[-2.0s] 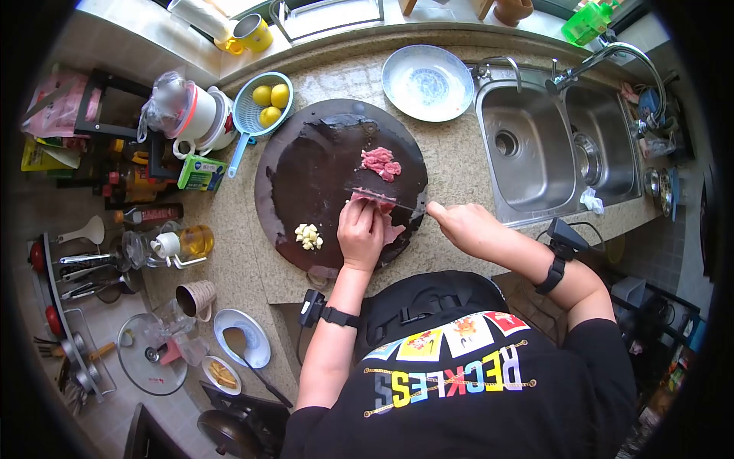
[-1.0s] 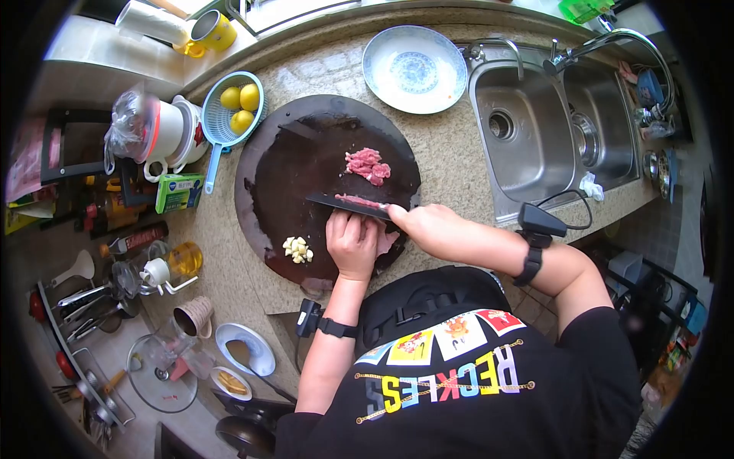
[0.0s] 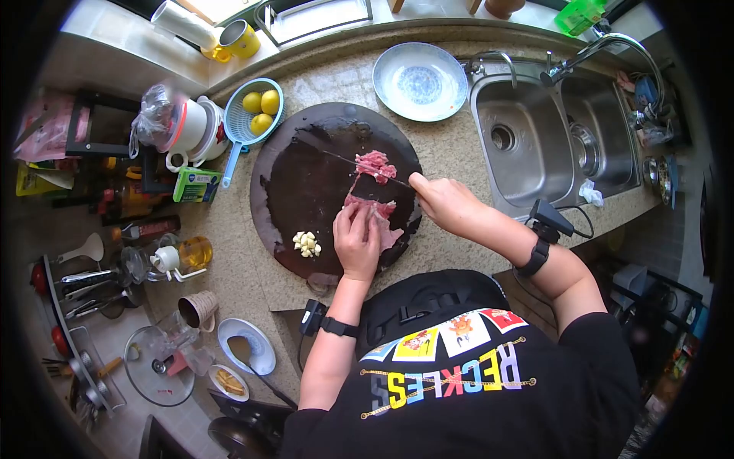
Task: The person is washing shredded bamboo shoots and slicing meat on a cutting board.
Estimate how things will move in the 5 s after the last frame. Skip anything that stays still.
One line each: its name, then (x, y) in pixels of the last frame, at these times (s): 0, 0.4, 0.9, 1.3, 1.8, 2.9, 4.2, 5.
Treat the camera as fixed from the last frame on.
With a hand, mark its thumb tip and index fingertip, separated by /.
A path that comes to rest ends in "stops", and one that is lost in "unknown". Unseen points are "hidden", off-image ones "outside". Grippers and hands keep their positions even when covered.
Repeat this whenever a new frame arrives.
black kitchen knife: (369, 168) (375, 156) (381, 182) (417, 165) (418, 184) (415, 197) (384, 227) (341, 217)
thick chunk of raw meat: (375, 219) (376, 231) (376, 231) (376, 231) (376, 228) (369, 229) (363, 219) (358, 212)
left hand: (372, 215)/(367, 205) (331, 210)/(329, 203) (355, 172)/(364, 164) (368, 175)/(367, 153) (371, 221)/(355, 213) (378, 222)/(365, 213) (368, 231)/(363, 223) (371, 233)/(365, 223)
right hand: (424, 194)/(421, 182) (422, 185)/(420, 172) (411, 209)/(408, 200) (433, 197)/(429, 182) (436, 215)/(434, 199) (441, 227)/(439, 210) (433, 244)/(431, 237) (392, 232)/(385, 220)

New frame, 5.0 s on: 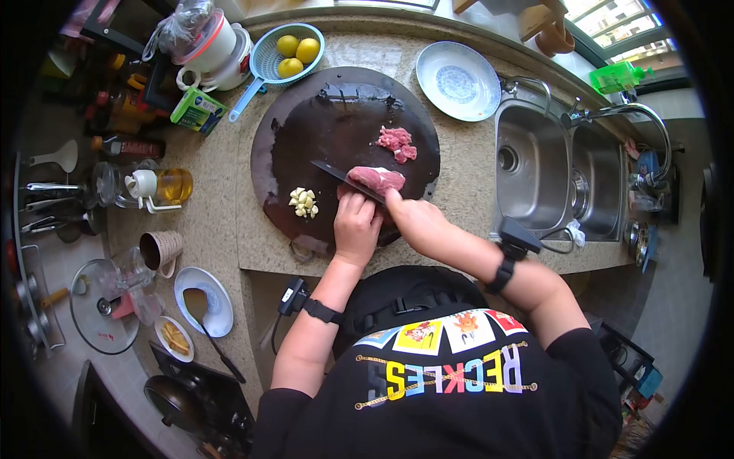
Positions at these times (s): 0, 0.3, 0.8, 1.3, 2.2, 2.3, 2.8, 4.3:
black kitchen knife: (353, 182) (370, 191) (396, 204) (403, 206) (439, 201) (438, 201) (434, 203) (411, 182)
thick chunk of raw meat: (375, 181) (380, 185) (387, 182) (387, 182) (398, 188) (395, 191) (392, 183) (392, 174)
flat piece of raw meat: hidden hidden (367, 204) (348, 189) (300, 151) stops
left hand: (379, 208)/(376, 195) (375, 206)/(372, 194) (354, 197)/(345, 183) (343, 177)/(329, 174) (388, 176)/(377, 166) (388, 178)/(379, 171) (391, 189)/(382, 175) (382, 172)/(381, 158)
right hand: (402, 211)/(398, 198) (420, 220)/(415, 209) (446, 238)/(443, 228) (441, 240)/(444, 232) (462, 238)/(465, 232) (461, 239)/(465, 233) (459, 239)/(462, 233) (445, 227)/(449, 220)

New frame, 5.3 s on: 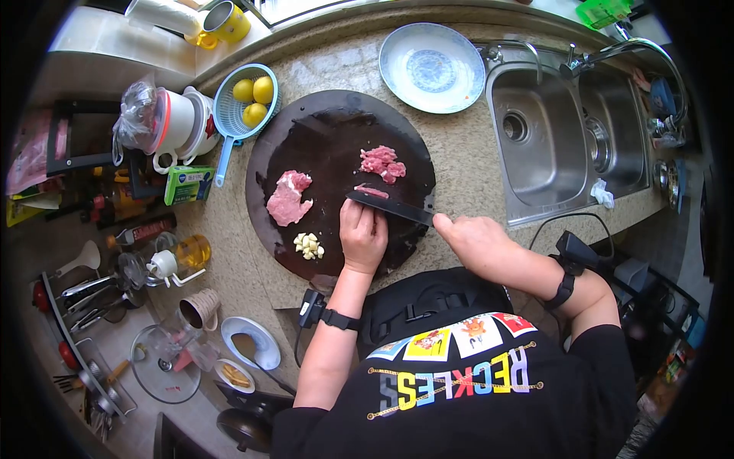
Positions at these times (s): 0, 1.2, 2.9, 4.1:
black kitchen knife: (393, 208) (394, 209) (394, 166) (394, 203)
right hand: (455, 231)/(450, 222) (455, 232)/(453, 224) (451, 201)/(452, 191) (451, 230)/(448, 219)

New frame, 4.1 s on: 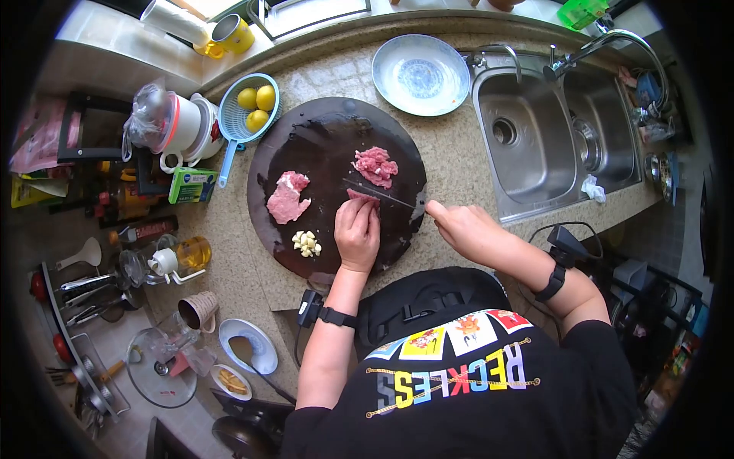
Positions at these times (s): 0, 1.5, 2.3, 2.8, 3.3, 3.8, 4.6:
black kitchen knife: (387, 196) (386, 185) (378, 210) (362, 203) (382, 213) (349, 204) (369, 196)
thick chunk of raw meat: (364, 202) (363, 202) (362, 218) (360, 216) (364, 221) (360, 220) (364, 211)
right hand: (441, 220)/(438, 210) (440, 216)/(432, 202) (435, 229)/(430, 218) (413, 219)/(410, 209) (448, 233)/(441, 222) (396, 218)/(393, 210) (430, 214)/(424, 203)

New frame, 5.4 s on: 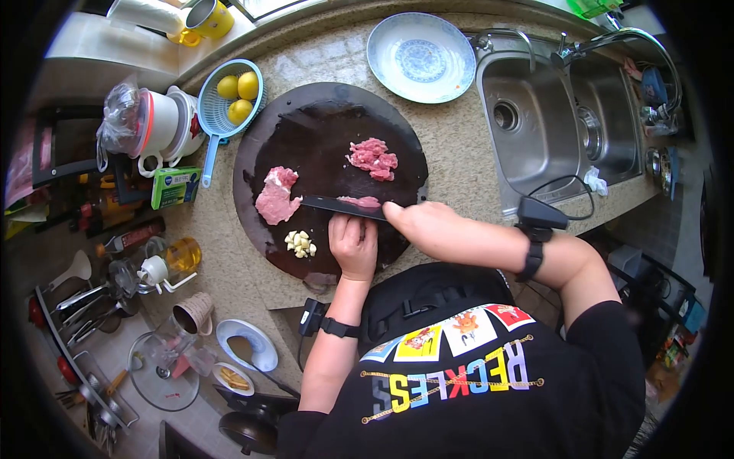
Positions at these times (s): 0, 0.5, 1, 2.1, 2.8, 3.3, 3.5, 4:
black kitchen knife: (345, 208) (364, 172) (375, 220) (357, 162) (367, 220) (350, 213) (355, 167) (352, 178)
left hand: (367, 216)/(363, 204) (368, 215)/(366, 209) (370, 220)/(368, 211) (369, 219)/(368, 212) (369, 221)/(363, 213) (368, 221)/(364, 214) (368, 221)/(367, 217) (365, 225)/(362, 221)
right hand: (407, 222)/(401, 212) (421, 200)/(417, 188) (443, 230)/(438, 222) (420, 197)/(416, 182) (431, 231)/(424, 221) (408, 219)/(404, 209) (420, 195)/(415, 184) (421, 193)/(417, 175)

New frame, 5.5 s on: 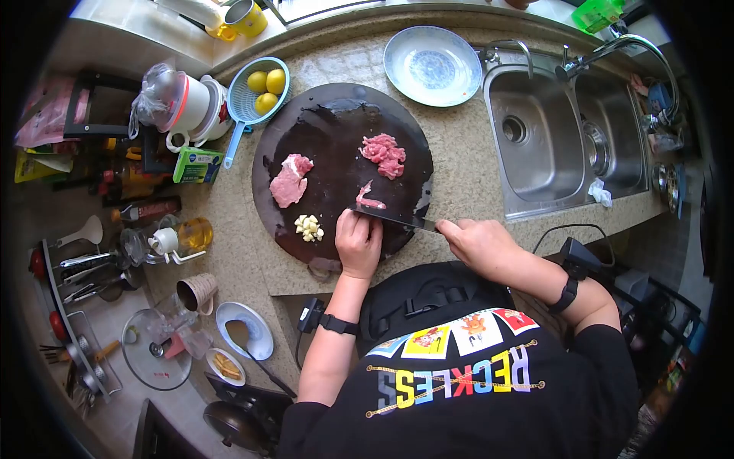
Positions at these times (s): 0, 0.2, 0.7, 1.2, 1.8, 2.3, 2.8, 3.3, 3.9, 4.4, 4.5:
black kitchen knife: (397, 219) (395, 216) (387, 212) (362, 206) (390, 179) (409, 187) (394, 215) (336, 204) (382, 209) (384, 217) (375, 215)
right hand: (453, 239)/(448, 227) (455, 239)/(448, 226) (449, 232)/(443, 222) (421, 221)/(416, 212) (443, 202)/(446, 194) (458, 216)/(459, 208) (455, 233)/(450, 225) (392, 217)/(387, 207) (443, 223)/(442, 214) (447, 235)/(440, 225) (436, 231)/(429, 221)

